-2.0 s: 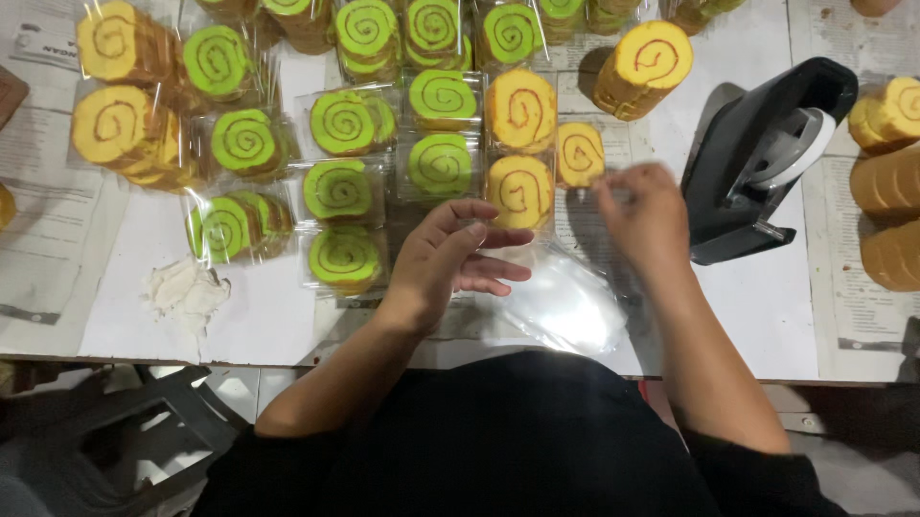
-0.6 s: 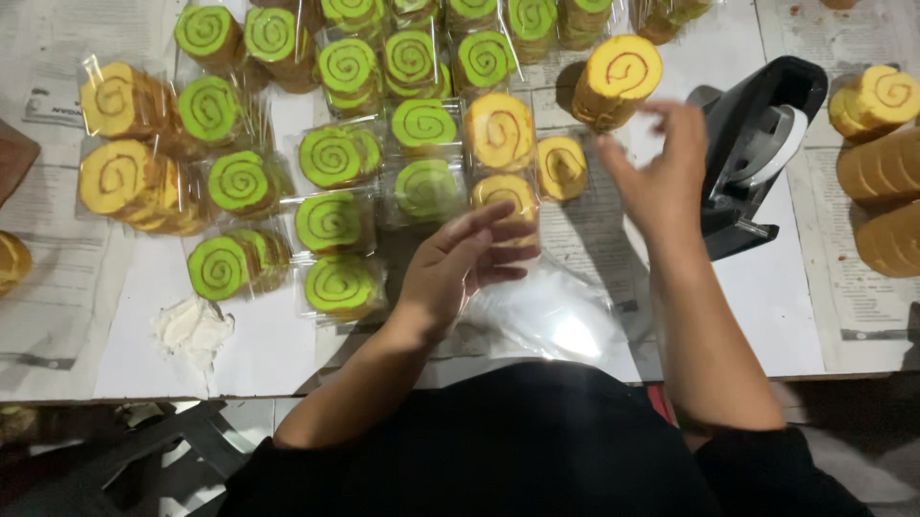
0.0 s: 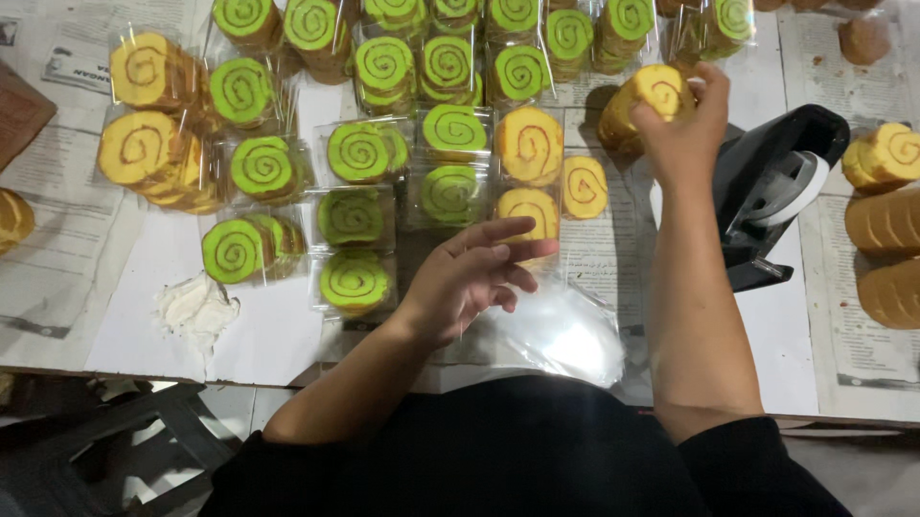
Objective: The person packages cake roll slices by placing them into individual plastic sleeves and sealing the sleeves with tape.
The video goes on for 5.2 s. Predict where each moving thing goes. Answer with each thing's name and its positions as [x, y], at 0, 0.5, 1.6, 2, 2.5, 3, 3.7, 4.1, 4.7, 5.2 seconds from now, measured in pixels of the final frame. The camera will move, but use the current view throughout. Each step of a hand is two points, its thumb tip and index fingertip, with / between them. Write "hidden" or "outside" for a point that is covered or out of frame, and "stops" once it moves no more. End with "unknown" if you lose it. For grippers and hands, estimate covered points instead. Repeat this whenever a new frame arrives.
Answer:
yellow cake roll slice: [660, 93] [604, 202] [541, 286] [536, 295] [528, 279] [552, 286] [563, 298] [561, 298] [601, 298] [627, 306]
clear plastic sleeve: [515, 266] [510, 279] [535, 309] [531, 327] [525, 301] [548, 296] [563, 300] [562, 301] [613, 300] [645, 308]
left hand: [509, 254]/[532, 226] [504, 247]/[523, 202] [520, 265]/[543, 263] [500, 239]/[550, 262] [523, 255]/[532, 247] [552, 265]/[551, 270] [546, 276]/[561, 273] [565, 290]/[563, 289] [580, 293]/[586, 282] [601, 300]/[606, 286]
right hand: [639, 106]/[694, 66] [588, 237]/[658, 164] [576, 226]/[575, 217] [566, 296]/[559, 295] [553, 349]/[543, 345] [576, 300]/[588, 297] [582, 295]/[596, 296] [580, 295]/[596, 303] [804, 276]/[802, 286] [780, 263]/[774, 274]

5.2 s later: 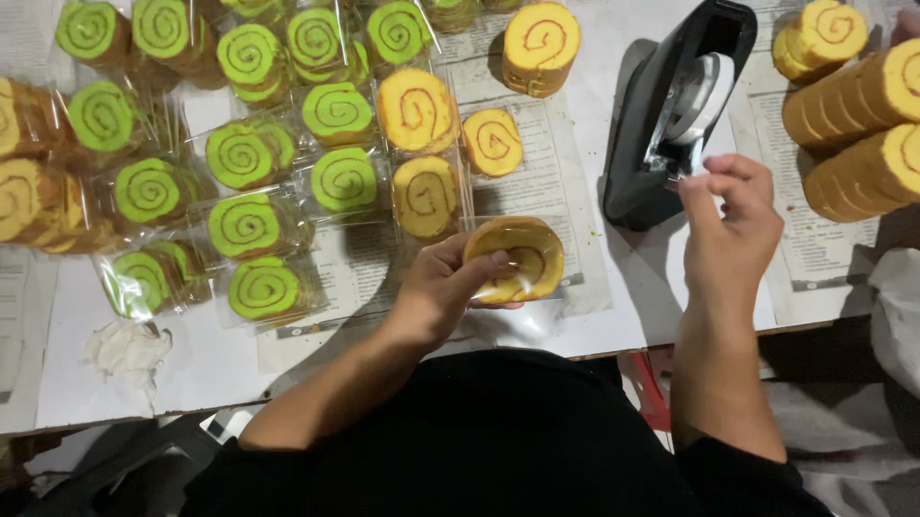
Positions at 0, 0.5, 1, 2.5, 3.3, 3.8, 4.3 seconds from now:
yellow cake roll slice: [513, 260] [510, 257] [501, 264] [497, 135] [483, 137] stops
clear plastic sleeve: [513, 260] [510, 257] [501, 264] [497, 135] [483, 137] stops
clear plastic sleeve: hidden hidden hidden hidden [483, 284] [460, 271] [429, 249]
left hand: [504, 257]/[515, 241] [498, 255]/[510, 239] [507, 256]/[506, 244] [402, 231]/[427, 211] [368, 226]/[389, 208] [440, 242]/[442, 195] [407, 236]/[423, 195]
right hand: [689, 178]/[684, 192] [683, 216]/[680, 222] [535, 290]/[547, 283] [516, 126]/[541, 119] [531, 279]/[530, 270] [498, 224]/[502, 224] [498, 81]/[566, 1]

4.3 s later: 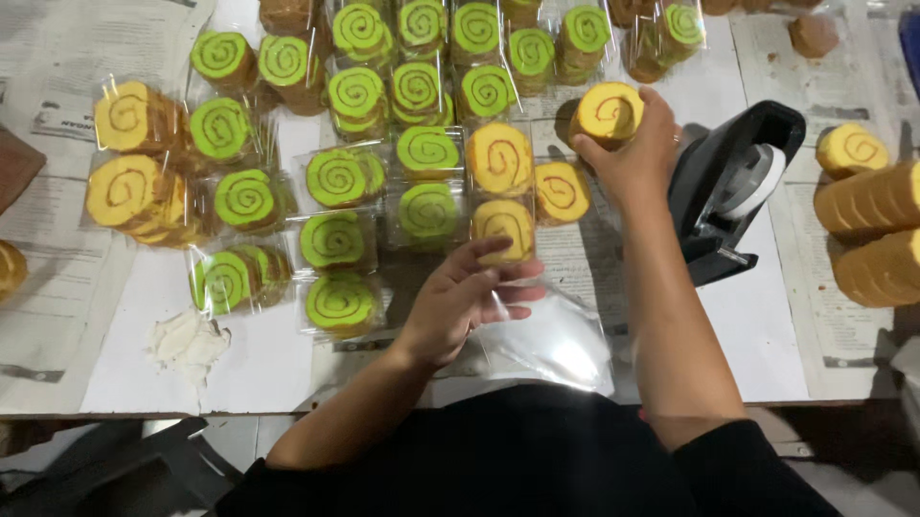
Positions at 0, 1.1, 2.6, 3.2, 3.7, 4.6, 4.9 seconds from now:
yellow cake roll slice: [609, 112] [530, 271] [525, 312] [517, 300] [535, 302] stops
clear plastic sleeve: [510, 287] [515, 301] [519, 341] [515, 316] [532, 304] stops
left hand: [494, 272]/[509, 238] [470, 252]/[502, 220] [481, 253]/[539, 277] [509, 265]/[530, 281] [526, 283]/[534, 275] [534, 296]/[539, 307] [535, 300]/[537, 315]
right hand: [575, 148]/[645, 92] [493, 319]/[569, 238] [554, 308]/[541, 308] [553, 369]/[534, 359] [576, 332]/[581, 324] [570, 296]/[582, 294] [570, 292]/[585, 293]

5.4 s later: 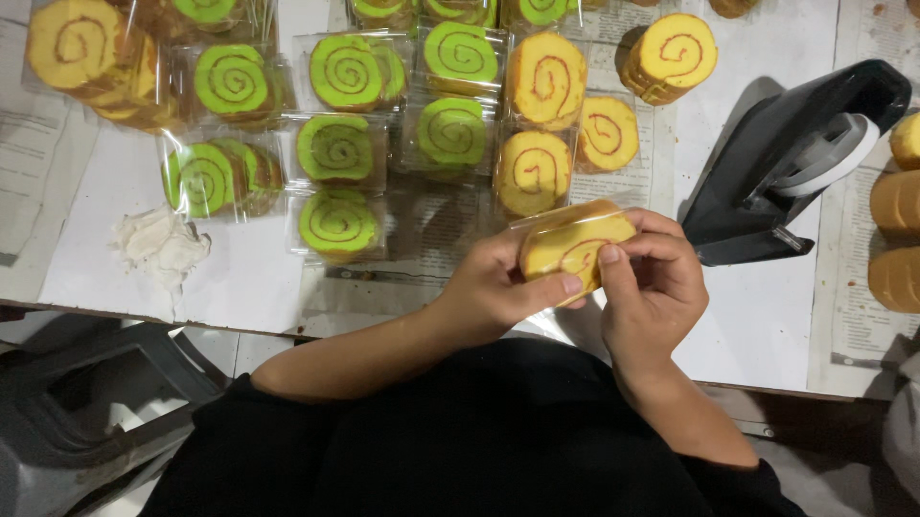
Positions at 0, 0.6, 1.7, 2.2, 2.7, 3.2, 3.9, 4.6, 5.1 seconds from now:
yellow cake roll slice: [578, 248] [590, 258] [611, 261] [607, 265] [602, 273] [607, 293] [591, 271] [680, 145] [617, 127]
clear plastic sleeve: [578, 247] [590, 258] [611, 261] [607, 265] [602, 273] [607, 290] [592, 268] [680, 145] [617, 127]
left hand: [600, 279]/[589, 263] [589, 259]/[588, 245] [603, 271]/[613, 243] [597, 275]/[610, 259] [596, 282]/[608, 260] [606, 299]/[613, 281] [579, 294]/[576, 229] [542, 233]/[545, 180] [518, 228]/[531, 183]
right hand: [609, 245]/[627, 253] [620, 255]/[670, 248] [807, 241]/[795, 271] [779, 271]/[768, 286] [610, 275]/[615, 269] [637, 244]/[640, 223] [629, 275]/[624, 255] [681, 166]/[696, 148] [621, 136]/[639, 125]

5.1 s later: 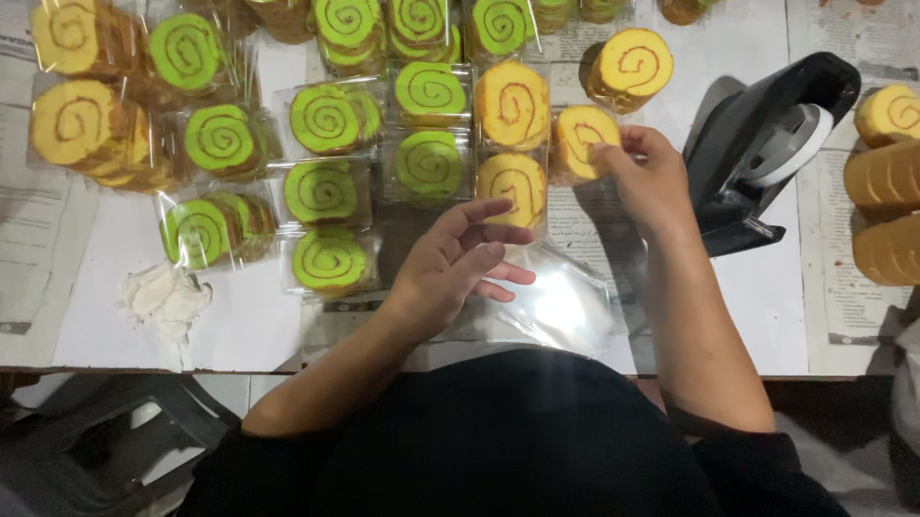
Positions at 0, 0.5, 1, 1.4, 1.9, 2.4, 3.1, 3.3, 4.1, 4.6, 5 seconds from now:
yellow cake roll slice: [635, 62] [635, 62] [635, 62] [635, 62] [635, 62] [635, 62] [635, 62] [637, 54] [635, 49] [595, 154] [519, 222]
clear plastic sleeve: hidden hidden hidden hidden [548, 299] [553, 286] [514, 223] [513, 234] [513, 225] [501, 251] [507, 266]
left hand: [498, 248]/[506, 203] [500, 251]/[510, 209] [505, 251]/[515, 213] [488, 243]/[500, 205] [473, 234]/[481, 195] [460, 215]/[488, 194] [508, 232]/[512, 168] [504, 234]/[512, 172] [493, 223]/[499, 157] [454, 200]/[504, 166] [464, 214]/[521, 200]
right hand: [591, 148]/[607, 136] [595, 148]/[604, 144] [582, 136]/[590, 144] [608, 210]/[610, 213] [570, 274]/[566, 256] [630, 282]/[622, 270] [638, 116]/[668, 96] [621, 85]/[674, 50] [603, 67]/[660, 17] [576, 212]/[613, 77] [481, 277]/[537, 165]

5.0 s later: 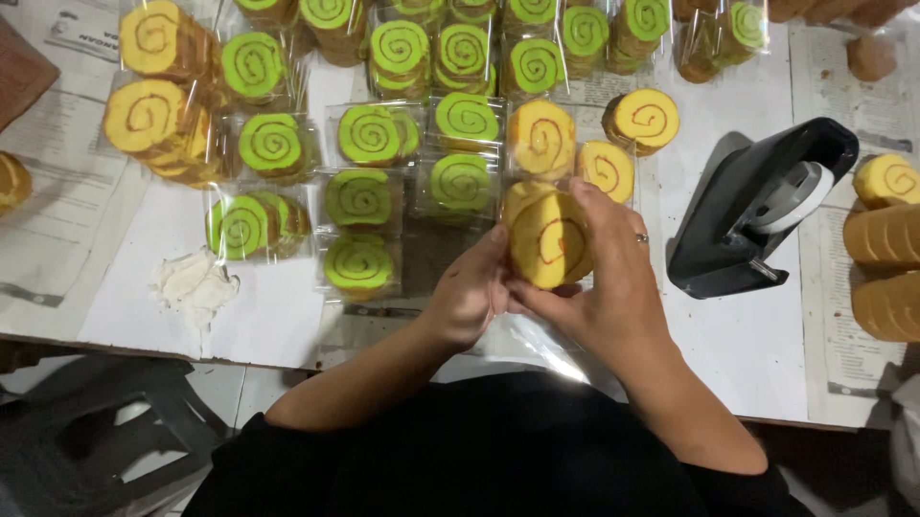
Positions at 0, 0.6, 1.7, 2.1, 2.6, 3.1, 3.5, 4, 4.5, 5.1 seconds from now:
yellow cake roll slice: [551, 240] [554, 248] [561, 286] [564, 296] [564, 297] [558, 287] [552, 265] [562, 270] [566, 276] [565, 279]
clear plastic sleeve: [535, 280] [545, 287] [552, 314] [554, 324] [556, 323] [553, 312] [555, 284] [562, 271] [566, 277] [565, 279]
left hand: [500, 228]/[551, 221] [502, 234]/[556, 236] [528, 243]/[576, 265] [531, 252]/[576, 273] [514, 241]/[582, 265] [545, 263]/[569, 255] [530, 244]/[549, 237] [541, 252]/[558, 239] [544, 266]/[568, 245] [562, 290]/[563, 263]
right hand: [511, 287]/[577, 187] [545, 294]/[600, 222] [599, 281]/[587, 275] [613, 299]/[590, 290] [611, 305]/[587, 293] [610, 307]/[585, 286] [575, 341]/[572, 335] [597, 287]/[604, 289] [602, 275]/[613, 295] [601, 274]/[615, 296]

